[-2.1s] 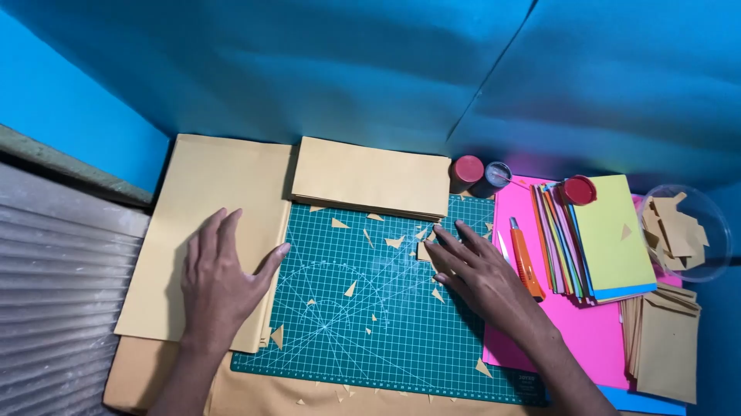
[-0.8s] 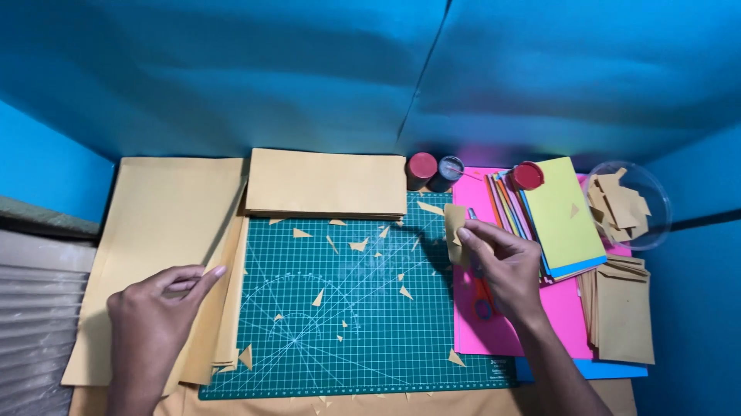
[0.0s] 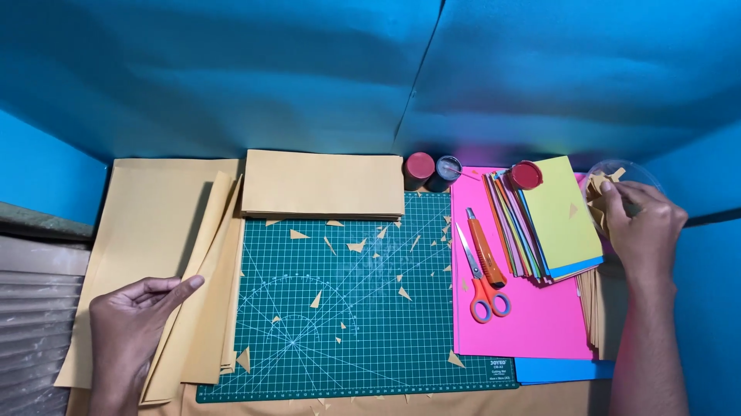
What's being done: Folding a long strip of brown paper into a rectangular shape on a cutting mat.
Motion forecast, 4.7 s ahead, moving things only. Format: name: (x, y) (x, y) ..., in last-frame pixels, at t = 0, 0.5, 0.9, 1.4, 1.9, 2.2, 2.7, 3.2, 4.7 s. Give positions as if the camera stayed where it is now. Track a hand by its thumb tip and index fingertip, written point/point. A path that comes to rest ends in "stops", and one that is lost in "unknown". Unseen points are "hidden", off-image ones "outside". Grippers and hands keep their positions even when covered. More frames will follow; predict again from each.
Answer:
large brown paper sheet: (195, 283) (188, 285) (158, 261) (355, 306) (362, 324) (365, 327) (369, 314) (354, 316) (361, 295)
small brown paper offcut: (607, 192) (613, 206) (619, 218) stops
left hand: (199, 288)/(185, 280) (168, 285)/(155, 282) outside/(135, 365) (288, 347)/(263, 363) (246, 284)/(246, 253) (260, 277)/(251, 248) (302, 269)/(305, 259) (309, 292)/(309, 279) (319, 272)/(305, 230)
right hand: (605, 187)/(613, 186) (550, 190)/(550, 185) (415, 261)/(413, 250) (399, 293)/(400, 258) (405, 286)/(413, 254) (407, 285)/(415, 250) (416, 269)/(422, 244) (425, 268)/(444, 228) (407, 271)/(406, 264)

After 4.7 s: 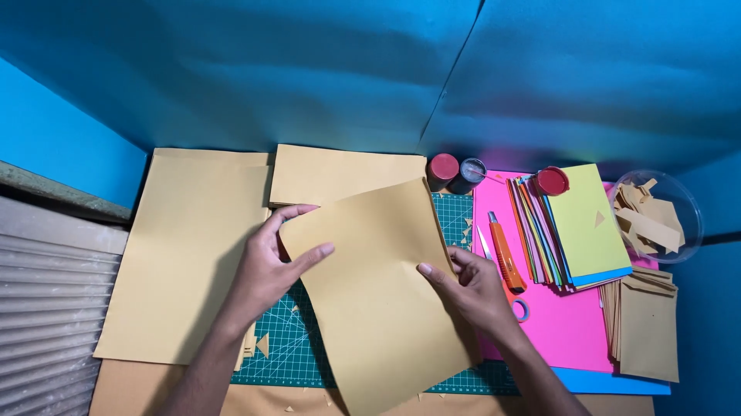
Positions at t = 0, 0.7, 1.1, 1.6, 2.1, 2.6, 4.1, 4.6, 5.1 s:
large brown paper sheet: (380, 289) (360, 310) (351, 322) (344, 314) stops
left hand: (341, 263)/(329, 222) (332, 263)/(305, 234) (333, 279)/(292, 238) (331, 264)/(290, 235) (325, 255)/(280, 212) (322, 260)/(310, 231) stops
right hand: (426, 269)/(425, 263) (420, 251)/(424, 235) (401, 273)/(407, 254) (382, 280)/(391, 241) (383, 282)/(395, 236) (384, 284)/(395, 236) (436, 243)/(431, 237) (390, 266)/(392, 239) (387, 274)/(394, 239)

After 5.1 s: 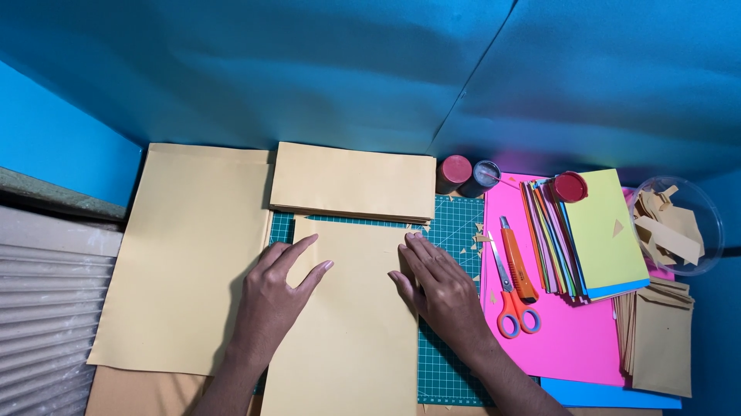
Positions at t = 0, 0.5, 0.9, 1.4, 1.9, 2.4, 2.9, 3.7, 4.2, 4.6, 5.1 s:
large brown paper sheet: (347, 321) (347, 321) (347, 321) (347, 321) (347, 321) (347, 321) (347, 321) (347, 321) (357, 319) (366, 323) (372, 325)
left hand: (327, 264)/(315, 236) (327, 263)/(316, 236) (328, 263)/(316, 237) (328, 264)/(315, 236) (329, 264)/(316, 236) (327, 266)/(316, 233) (326, 268)/(312, 231) (325, 271)/(308, 230) (317, 314)/(311, 270) (330, 318)/(307, 266) (363, 305)/(366, 273)
right hand: (394, 281)/(402, 245) (390, 288)/(403, 244) stops

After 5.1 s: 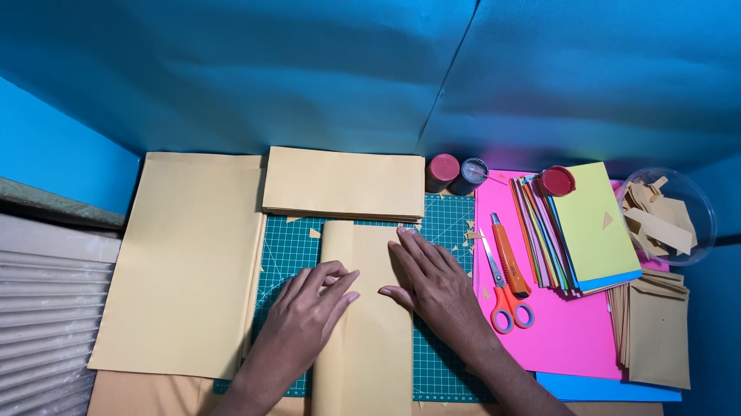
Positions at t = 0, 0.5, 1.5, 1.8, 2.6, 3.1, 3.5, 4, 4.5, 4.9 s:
large brown paper sheet: (365, 324) (369, 322) (377, 318) stops
left hand: (354, 303)/(357, 272) (371, 292)/(375, 248) (392, 286)/(399, 239) (394, 287)/(402, 238) (399, 286)/(404, 235) (401, 287)/(405, 235) (400, 289)/(404, 235) stops
right hand: (382, 291)/(393, 241) (383, 291)/(394, 244) (403, 277)/(403, 246) (406, 275)/(404, 245) stops

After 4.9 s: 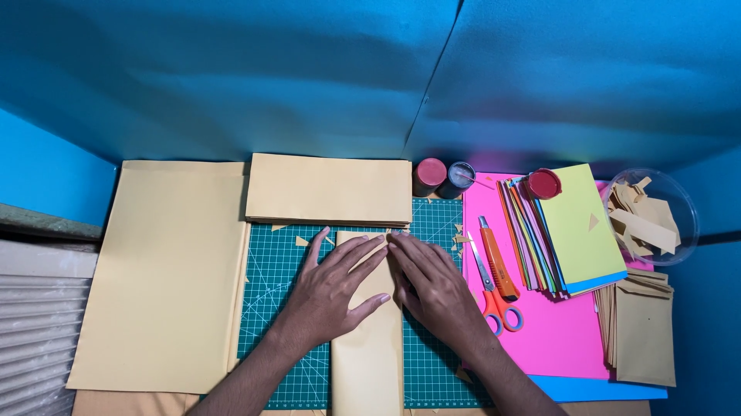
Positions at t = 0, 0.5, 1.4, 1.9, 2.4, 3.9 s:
left hand: (388, 297)/(387, 246) (381, 300)/(373, 238) (342, 280)/(343, 244) (349, 316)/(349, 247) (345, 400)/(346, 254) (350, 274)/(324, 226)

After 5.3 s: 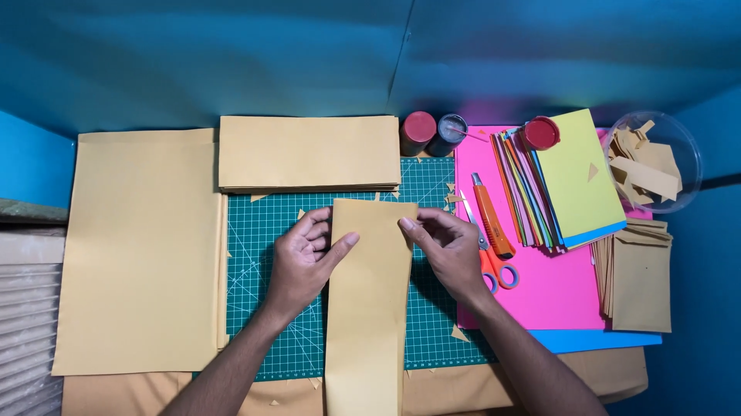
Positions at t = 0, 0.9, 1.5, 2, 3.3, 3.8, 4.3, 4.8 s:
large brown paper sheet: (368, 310) (370, 312) (367, 316) (372, 314) (370, 275) (367, 237) (375, 205) (387, 183)
left hand: (354, 240)/(343, 215) (354, 239)/(352, 235) (333, 226)/(337, 226) (344, 233)/(340, 231) (343, 242)/(341, 248) (343, 242)/(339, 253) (349, 245)/(345, 253) (355, 257)/(352, 260)
right hand: (403, 222)/(400, 211) (394, 228)/(389, 224) (391, 232)/(385, 229) (392, 227)/(387, 228) (400, 225)/(394, 226) (395, 233)/(391, 235) (398, 230)/(396, 237) (406, 226)/(403, 232)

